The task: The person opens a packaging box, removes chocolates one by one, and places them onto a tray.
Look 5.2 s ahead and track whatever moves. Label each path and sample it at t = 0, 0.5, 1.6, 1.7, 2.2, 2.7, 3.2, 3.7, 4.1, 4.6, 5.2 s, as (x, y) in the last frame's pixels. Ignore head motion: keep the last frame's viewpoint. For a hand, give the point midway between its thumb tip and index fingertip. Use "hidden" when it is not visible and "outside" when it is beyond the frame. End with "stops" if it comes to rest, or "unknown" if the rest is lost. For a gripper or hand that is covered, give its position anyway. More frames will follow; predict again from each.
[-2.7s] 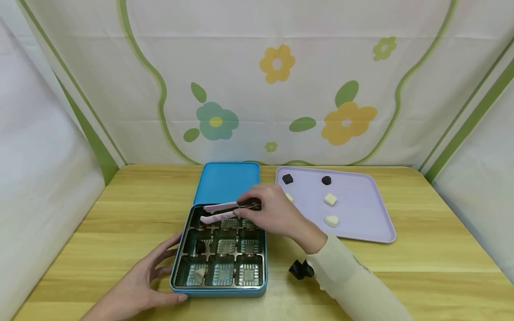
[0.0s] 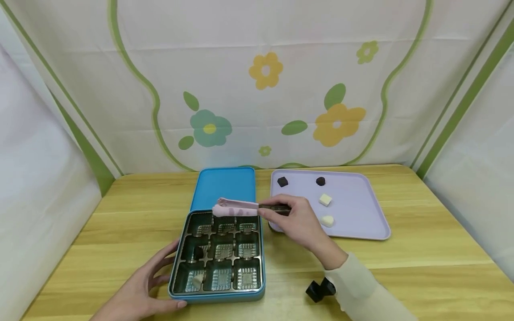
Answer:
pink-tipped metal tongs: (250, 209) (295, 201) (372, 189) (376, 189) (378, 191) (376, 192) (378, 192) (375, 191) (376, 191) (375, 190) (373, 188)
round brown chocolate: (218, 207) (262, 197) (342, 178) (346, 178) stops
right hand: (259, 211) (305, 205) (385, 195) (389, 195) (389, 196) (387, 197) (389, 196) (385, 196) (388, 197) (384, 195) (384, 190)

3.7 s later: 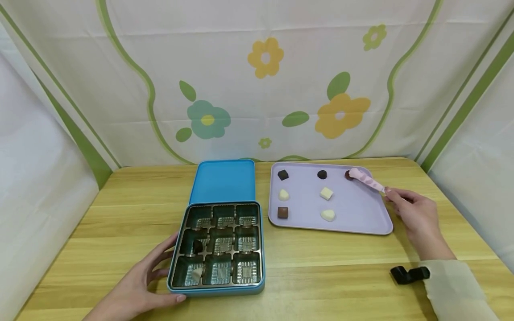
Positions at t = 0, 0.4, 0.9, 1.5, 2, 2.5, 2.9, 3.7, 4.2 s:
pink-tipped metal tongs: (377, 185) (379, 186) (378, 185) (376, 182) (377, 183) (380, 182) (382, 183) (331, 182) (280, 194)
right hand: (388, 190) (390, 191) (387, 190) (387, 184) (389, 185) (390, 188) (392, 186) (340, 185) (288, 197)

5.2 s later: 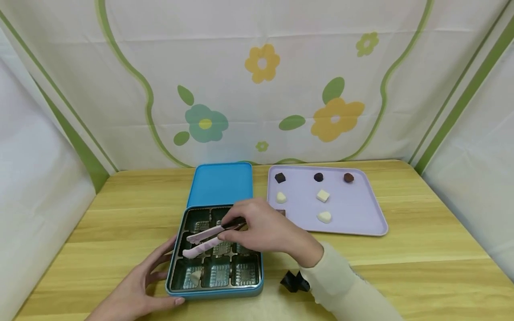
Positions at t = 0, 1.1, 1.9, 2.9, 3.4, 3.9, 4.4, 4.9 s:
pink-tipped metal tongs: (215, 236) (204, 240) (216, 240) (239, 231) (263, 221) (302, 209) (341, 200) (369, 192)
round dark chocolate: (196, 245) hidden (190, 244) (207, 229) (231, 215) (271, 200) (310, 186) (333, 186)
right hand: (218, 235) (207, 238) (223, 239) (247, 232) (272, 223) (313, 213) (352, 205) (379, 197)

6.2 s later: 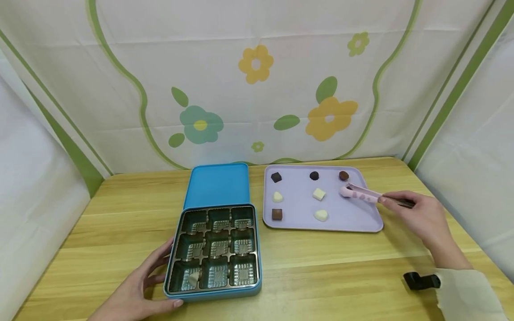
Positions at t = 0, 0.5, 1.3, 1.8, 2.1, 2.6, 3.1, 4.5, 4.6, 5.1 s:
pink-tipped metal tongs: (374, 196) (379, 194) (382, 196) (384, 193) (382, 194) (380, 198) (375, 197) (382, 195) (383, 195) (390, 198)
round dark chocolate: (348, 188) (347, 193) (348, 192) (351, 190) (352, 191) (346, 192) (343, 190) (350, 196) (351, 195) (354, 199)
right hand: (385, 199) (391, 197) (395, 198) (396, 197) (394, 196) (391, 200) (386, 200) (393, 197) (395, 198) (402, 200)

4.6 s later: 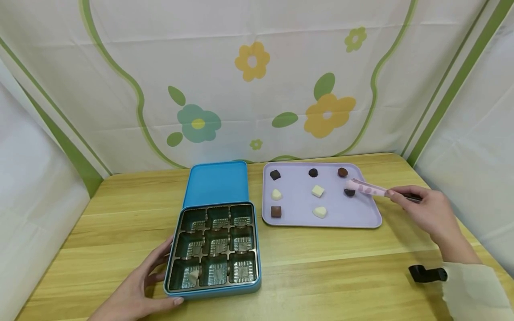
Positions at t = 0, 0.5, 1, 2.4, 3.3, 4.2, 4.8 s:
pink-tipped metal tongs: (381, 192) (389, 194) (392, 199) (338, 191) (229, 253) (196, 262) (201, 258)
right hand: (393, 194) (401, 195) (403, 199) (349, 194) (236, 251) (196, 264) (204, 257)

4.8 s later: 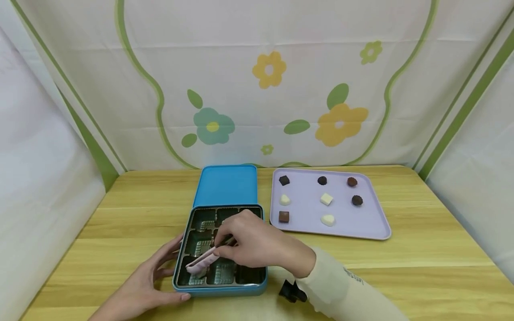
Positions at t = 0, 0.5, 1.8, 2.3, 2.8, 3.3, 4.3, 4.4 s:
pink-tipped metal tongs: (210, 256) (202, 265) (205, 262) (217, 256) (224, 239) (249, 226) (352, 216) (359, 216)
white chocolate piece: (202, 272) hidden (195, 272) (195, 267) (192, 245) (215, 229) (319, 206) (326, 206)
right hand: (213, 255) (207, 266) (206, 262) (220, 255) (229, 241) (256, 228) (363, 219) (370, 220)

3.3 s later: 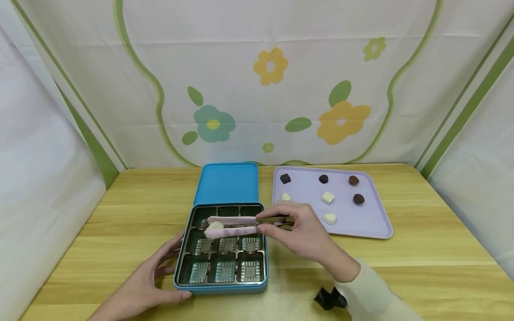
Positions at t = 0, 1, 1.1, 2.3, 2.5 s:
pink-tipped metal tongs: (250, 226) (354, 215) (361, 215) (398, 224) (399, 223)
white chocolate piece: (215, 227) (320, 205) (327, 204) (363, 216) (363, 215)
right hand: (257, 227) (365, 218) (372, 219) (410, 227) (412, 226)

